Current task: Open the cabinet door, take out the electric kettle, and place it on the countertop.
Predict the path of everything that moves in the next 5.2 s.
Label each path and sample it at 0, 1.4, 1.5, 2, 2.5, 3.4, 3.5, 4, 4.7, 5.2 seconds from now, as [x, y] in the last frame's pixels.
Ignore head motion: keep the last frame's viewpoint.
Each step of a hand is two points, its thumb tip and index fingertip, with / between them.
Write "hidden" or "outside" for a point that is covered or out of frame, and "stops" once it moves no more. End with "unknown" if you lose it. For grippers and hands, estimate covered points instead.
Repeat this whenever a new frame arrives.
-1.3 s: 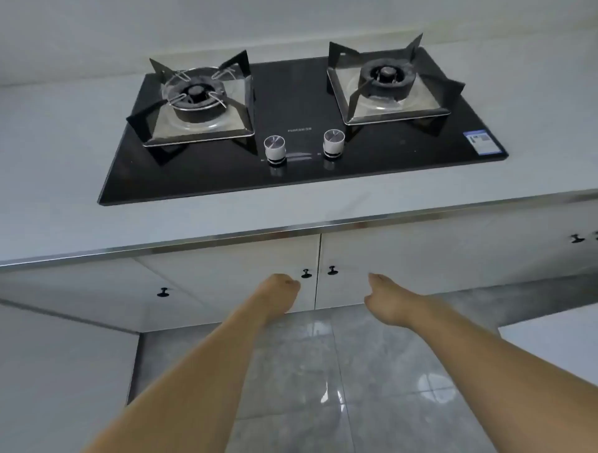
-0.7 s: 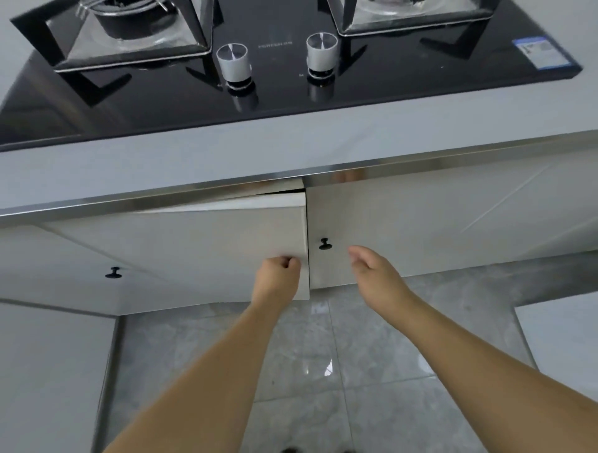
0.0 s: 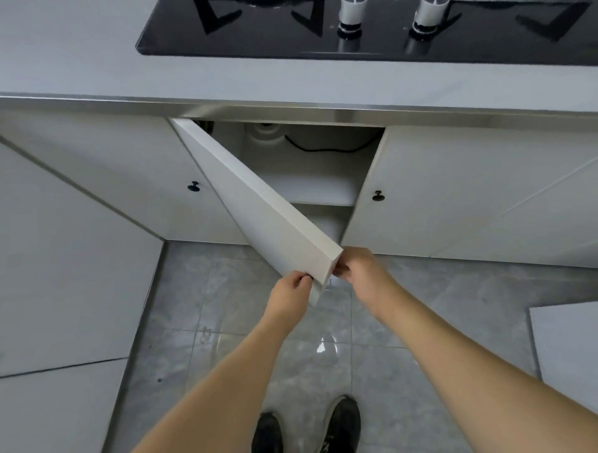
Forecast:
white cabinet door with black knob: [263, 215] [203, 233] [203, 232] [191, 233] stops
white cabinet door with black knob: [453, 191] [453, 191] [453, 191] [453, 191] [453, 191] [432, 240] [434, 250] [496, 274] [563, 280] [542, 271]
left hand: [305, 278]/[314, 284] [118, 220]/[132, 254] [119, 220]/[113, 257] [231, 170]/[214, 150] [330, 218]/[334, 198] [367, 260]/[366, 268] [377, 275]/[372, 279] [438, 341]/[447, 283] [553, 372]/[525, 303] [420, 271]/[415, 239]
right hand: [328, 259]/[325, 272] [118, 351]/[128, 302] [123, 351]/[134, 300] [341, 266]/[341, 245] [387, 210]/[367, 179] [384, 247]/[388, 246] [395, 258]/[397, 259] [452, 314]/[476, 294] [593, 363]/outside [455, 287]/[476, 263]

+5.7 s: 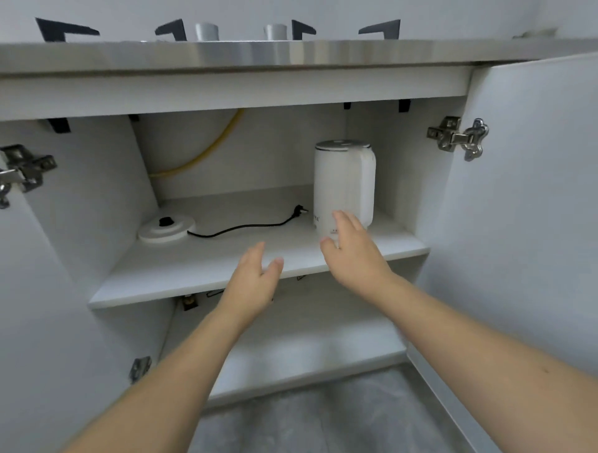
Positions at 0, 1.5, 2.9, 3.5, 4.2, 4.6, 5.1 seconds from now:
white electric kettle: [343, 185] [342, 213] hidden outside outside outside outside
left hand: [279, 256]/[264, 238] [347, 226]/[334, 219] unknown
right hand: [327, 236]/[333, 213] [392, 203]/[392, 224] unknown

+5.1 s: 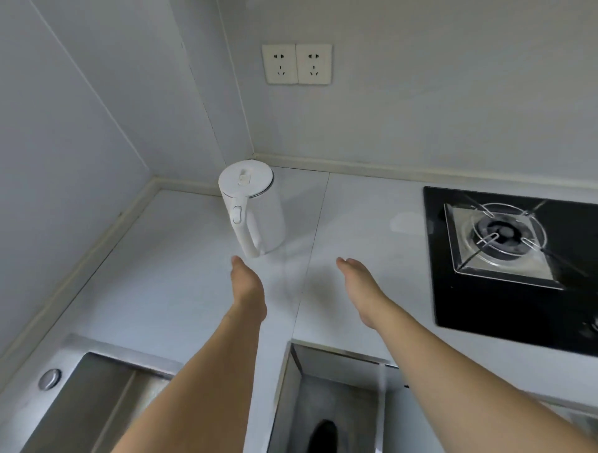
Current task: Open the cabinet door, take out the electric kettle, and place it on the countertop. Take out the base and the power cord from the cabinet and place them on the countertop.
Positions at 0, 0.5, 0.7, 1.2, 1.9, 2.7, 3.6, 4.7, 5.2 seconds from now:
round white kettle base with black power cord: [439, 315] [439, 315] [439, 315] [439, 315] [439, 315] [437, 314] [451, 329] outside outside
left hand: [234, 257]/[235, 271] [424, 353]/[395, 342] [519, 374]/[476, 357] outside [515, 410]/[518, 413] [450, 336]/[441, 324] [446, 319]/[432, 311] outside outside
right hand: [342, 257]/[349, 257] [584, 428]/[551, 413] outside outside [543, 424]/[551, 433] [500, 349]/[495, 353] [526, 363]/[523, 367] outside outside

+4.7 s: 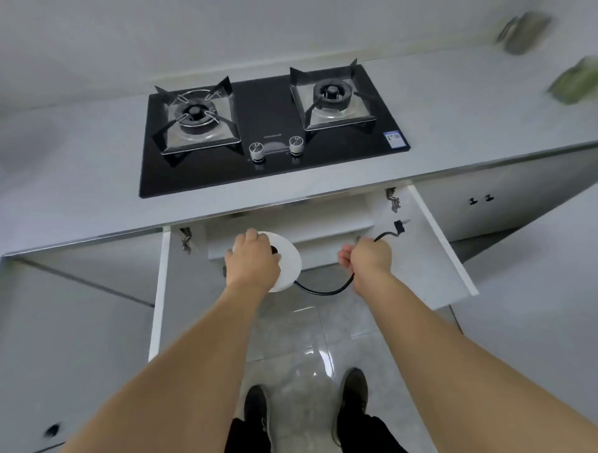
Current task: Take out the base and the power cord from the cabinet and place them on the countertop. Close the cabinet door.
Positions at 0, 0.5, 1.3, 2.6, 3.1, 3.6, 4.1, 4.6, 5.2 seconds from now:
white cabinet door with black knob: [185, 304] [185, 304] [185, 304] [185, 304] [185, 304] [191, 303] [196, 304] [232, 287] [251, 247]
round white kettle base with black power cord: [273, 261] [93, 260] [9, 181] [36, 170] stops
left hand: [272, 249]/[261, 241] [85, 248]/[81, 246] outside [42, 155]/[34, 147] [105, 222]/[109, 219] [152, 292]/[157, 299] [171, 290]/[169, 295] [217, 266]/[212, 278] [239, 207]/[245, 227]
right hand: [358, 247]/[350, 241] [185, 231]/[174, 207] [46, 144]/[36, 124] [99, 140]/[122, 138] [176, 216]/[172, 220] [172, 315]/[182, 315] [171, 334]/[188, 342] [245, 287]/[260, 291] [278, 210]/[276, 232]

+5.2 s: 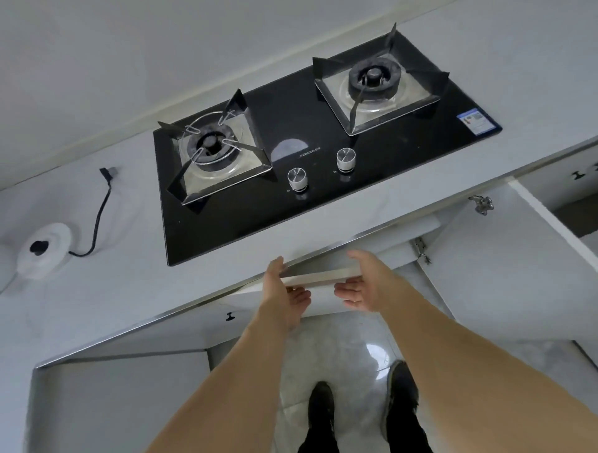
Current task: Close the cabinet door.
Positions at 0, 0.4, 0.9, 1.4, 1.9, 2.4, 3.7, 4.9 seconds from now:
white cabinet door with black knob: [304, 288] [310, 279] [270, 293] [283, 294] stops
white cabinet door with black knob: [514, 271] [514, 271] [514, 271] [514, 271] [512, 268] [505, 266] [411, 237] [464, 241]
left hand: [290, 259]/[301, 281] [283, 246]/[296, 264] [280, 248]/[295, 256] [363, 246]/[362, 263] outside/[573, 307] outside/[588, 315] [391, 231]/[386, 241] [373, 222]/[381, 249]
right hand: [341, 254]/[342, 281] [343, 227]/[343, 253] [342, 225]/[338, 242] [466, 223]/[467, 228] [597, 227]/[590, 237] [577, 248]/[578, 260] [415, 205]/[412, 221] [458, 211]/[451, 226]

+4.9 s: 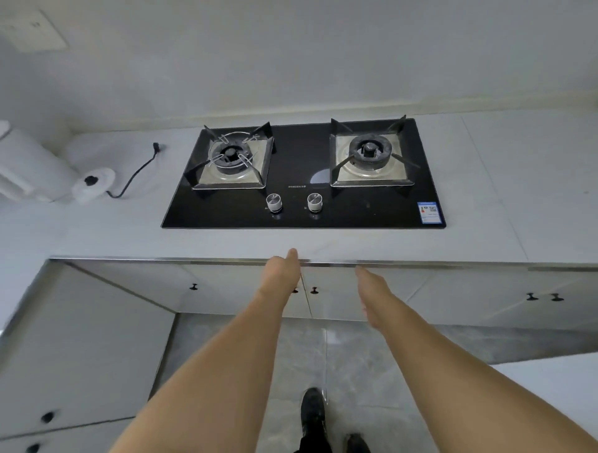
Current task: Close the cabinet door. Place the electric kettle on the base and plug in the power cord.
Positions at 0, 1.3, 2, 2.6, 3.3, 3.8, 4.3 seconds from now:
white electric kettle: [33, 166] [33, 166] [33, 166] [13, 151] [52, 150] [56, 156] [66, 161]
left hand: [290, 250]/[291, 272] [47, 194]/[40, 202] outside outside outside/[37, 143] [2, 127]/[44, 148] [33, 142]/[51, 148]
right hand: [356, 268]/[355, 279] [94, 190]/[91, 194] outside/[2, 144] outside [28, 112]/[43, 134] [38, 118]/[70, 145] [84, 150]/[71, 154]

